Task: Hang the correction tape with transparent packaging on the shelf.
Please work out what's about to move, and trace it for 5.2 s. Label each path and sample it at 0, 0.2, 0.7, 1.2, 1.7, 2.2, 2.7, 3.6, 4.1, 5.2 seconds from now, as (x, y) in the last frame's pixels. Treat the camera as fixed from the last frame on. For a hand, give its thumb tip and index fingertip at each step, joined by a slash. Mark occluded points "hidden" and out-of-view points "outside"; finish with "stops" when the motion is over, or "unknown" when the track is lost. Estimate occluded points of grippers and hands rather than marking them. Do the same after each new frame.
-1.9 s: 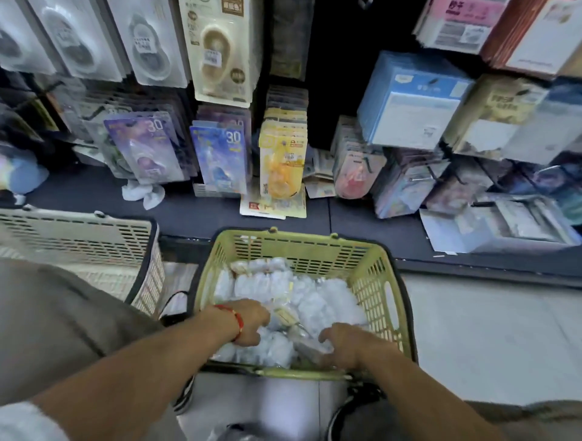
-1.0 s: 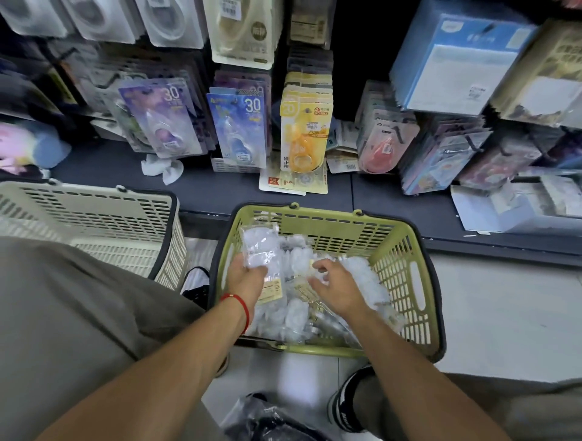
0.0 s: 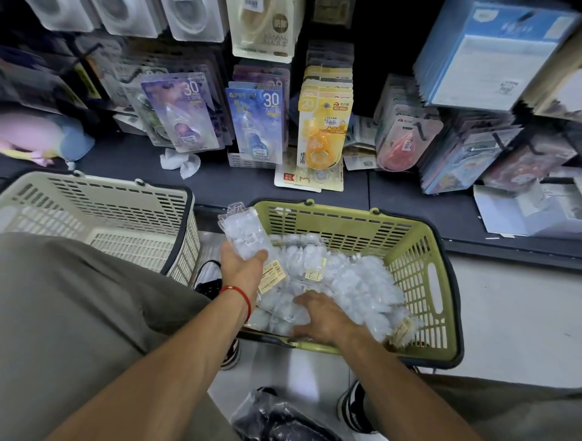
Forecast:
clear correction tape pack: (254, 250) (249, 250) (253, 251) (257, 253) (262, 255) hidden hidden hidden outside (251, 9)
clear correction tape pack: (289, 311) (300, 302) (280, 249) hidden hidden hidden hidden hidden hidden hidden
clear correction tape pack: hidden hidden hidden (301, 261) (300, 243) (261, 235) (263, 230) hidden hidden outside
clear correction tape pack: hidden hidden hidden hidden hidden (311, 258) (338, 271) (347, 28) outside hidden
left hand: (265, 251)/(248, 239) (253, 245)/(243, 235) (286, 251)/(268, 242) (247, 243)/(221, 231) (283, 242)/(274, 239) (267, 249)/(255, 242) (270, 248)/(260, 239) (322, 45)/(291, 17) outside (279, 8)/outside
right hand: (291, 331)/(295, 300) (314, 289)/(312, 301) (312, 247)/(303, 251) (311, 274)/(310, 258) (329, 246)/(318, 255) (307, 265)/(310, 259) (339, 301)/(362, 273) (346, 28)/(353, 50) outside outside

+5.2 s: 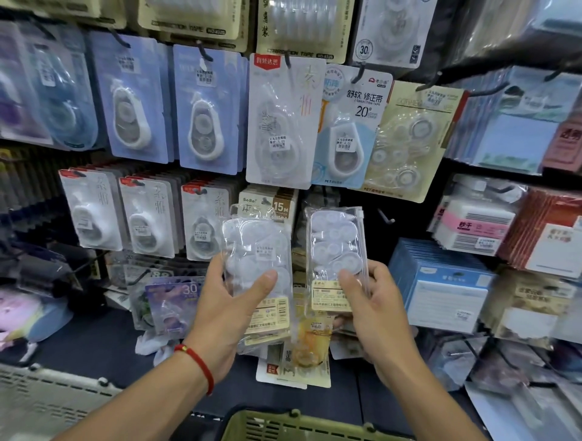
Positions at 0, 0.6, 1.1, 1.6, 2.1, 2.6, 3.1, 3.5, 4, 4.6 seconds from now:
clear correction tape pack: (256, 275) (252, 277) (256, 282) (261, 287) (255, 282) (252, 267) (255, 270) (256, 268) (314, 276) (321, 268)
clear correction tape pack: hidden hidden hidden hidden hidden (294, 283) (325, 262) (322, 254) hidden hidden
clear correction tape pack: hidden hidden (279, 288) (330, 268) (323, 240) (323, 240) hidden hidden hidden hidden
clear correction tape pack: (335, 259) (329, 265) (322, 228) hidden hidden hidden hidden hidden hidden hidden
left hand: (278, 277)/(254, 255) (274, 273)/(249, 250) (298, 291)/(274, 266) (277, 274)/(255, 247) (274, 267)/(246, 246) (289, 274)/(262, 254) (268, 271)/(255, 253) (258, 281)/(256, 256) (295, 304)/(290, 260) (295, 302)/(293, 260)
right hand: (342, 271)/(343, 267) (336, 274)/(340, 270) (298, 292)/(300, 288) (349, 266)/(342, 267) (334, 281)/(337, 269) (307, 292)/(311, 292) (341, 270)/(341, 274) (333, 288)/(345, 281) (331, 278)/(325, 286) (344, 268)/(333, 277)

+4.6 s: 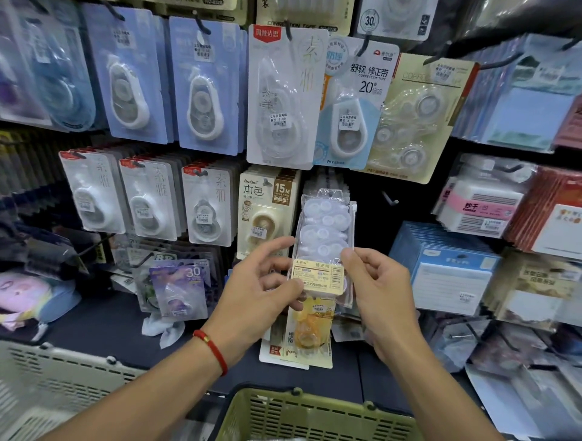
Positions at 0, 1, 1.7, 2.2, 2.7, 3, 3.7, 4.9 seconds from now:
clear correction tape pack: (323, 246) (318, 204) (329, 251) stops
left hand: (297, 282)/(295, 241) (264, 286)/(276, 227) (246, 416)/(275, 392) outside outside outside outside outside
right hand: (346, 249)/(335, 257) (318, 250)/(316, 212) (335, 411)/(330, 404) outside outside outside outside outside

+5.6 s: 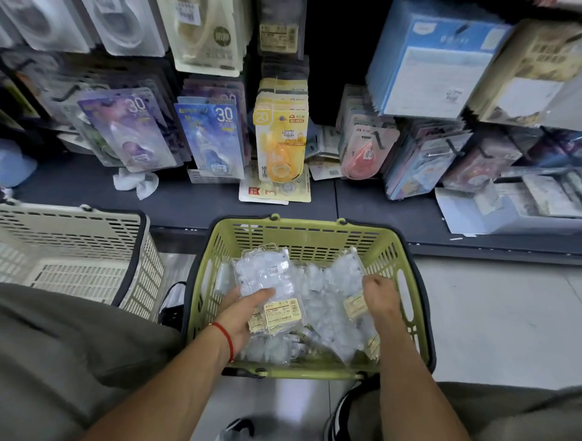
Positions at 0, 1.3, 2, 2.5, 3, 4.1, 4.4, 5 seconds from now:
clear correction tape pack: (255, 289) (167, 27) (194, 28) (192, 35) (167, 31) (178, 33) (175, 30) (234, 39)
clear correction tape pack: hidden hidden hidden hidden hidden outside (276, 1) outside
clear correction tape pack: (276, 289) hidden hidden (260, 10) (277, 7) hidden hidden hidden
clear correction tape pack: (350, 284) (286, 10) outside hidden hidden hidden hidden hidden
left hand: (277, 294)/(265, 285) (192, 30)/outside (221, 39)/outside (209, 12)/(198, 10) outside (186, 36)/(177, 10) (182, 32)/outside (233, 58)/(213, 13)
right hand: (367, 284)/(363, 291) outside/(301, 5) (268, 26)/(266, 31) outside/(284, 22) outside/(300, 16) outside/(300, 36) (297, 6)/(301, 42) (249, 28)/(249, 40)

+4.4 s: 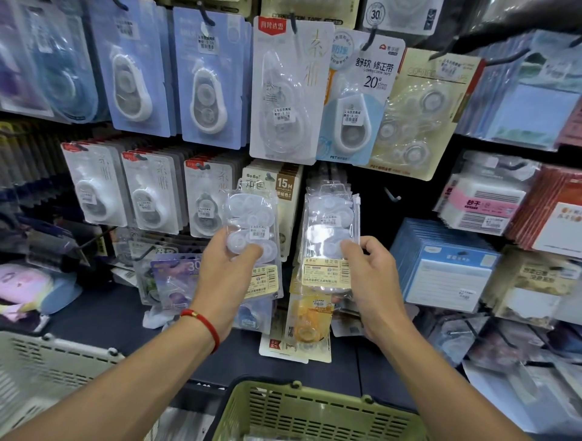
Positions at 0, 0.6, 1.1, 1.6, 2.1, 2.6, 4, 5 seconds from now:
clear correction tape pack: (253, 244) (294, 254) (323, 242) (324, 218) (322, 205) (320, 256) stops
clear correction tape pack: (328, 238) (331, 201) hidden hidden hidden hidden hidden hidden
left hand: (258, 246)/(257, 230) (292, 267)/(284, 242) (299, 271)/(294, 237) (272, 264)/(279, 224) (266, 278)/(279, 223) (254, 398)/(277, 384) outside outside
right hand: (342, 241)/(343, 258) (308, 252)/(305, 257) (341, 230)/(333, 245) (320, 268)/(322, 235) (320, 257)/(311, 218) (349, 389)/(343, 390) outside outside

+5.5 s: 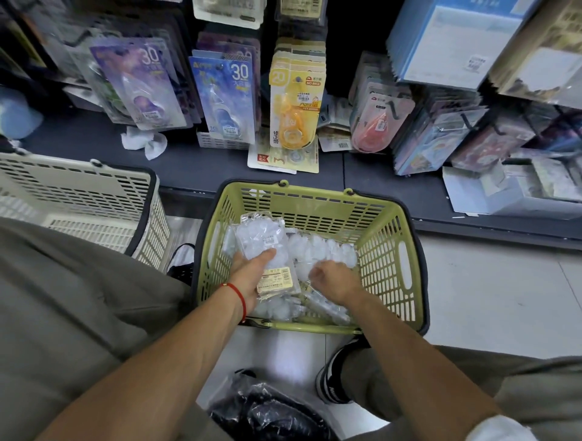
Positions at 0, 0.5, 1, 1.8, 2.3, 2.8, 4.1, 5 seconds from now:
bunch of clear correction tape packs: (266, 256) (263, 251) (281, 276) (262, 61) outside outside outside outside
clear correction tape pack: (323, 296) (330, 250) (310, 249) (328, 43) outside outside hidden hidden
left hand: (277, 252)/(256, 251) (264, 241)/(251, 244) (296, 246)/(288, 240) (256, 10)/(257, 17) outside outside outside outside
right hand: (314, 278)/(312, 278) (343, 249)/(343, 255) (308, 233)/(316, 212) (336, 53)/(329, 31) outside outside outside outside/(274, 2)

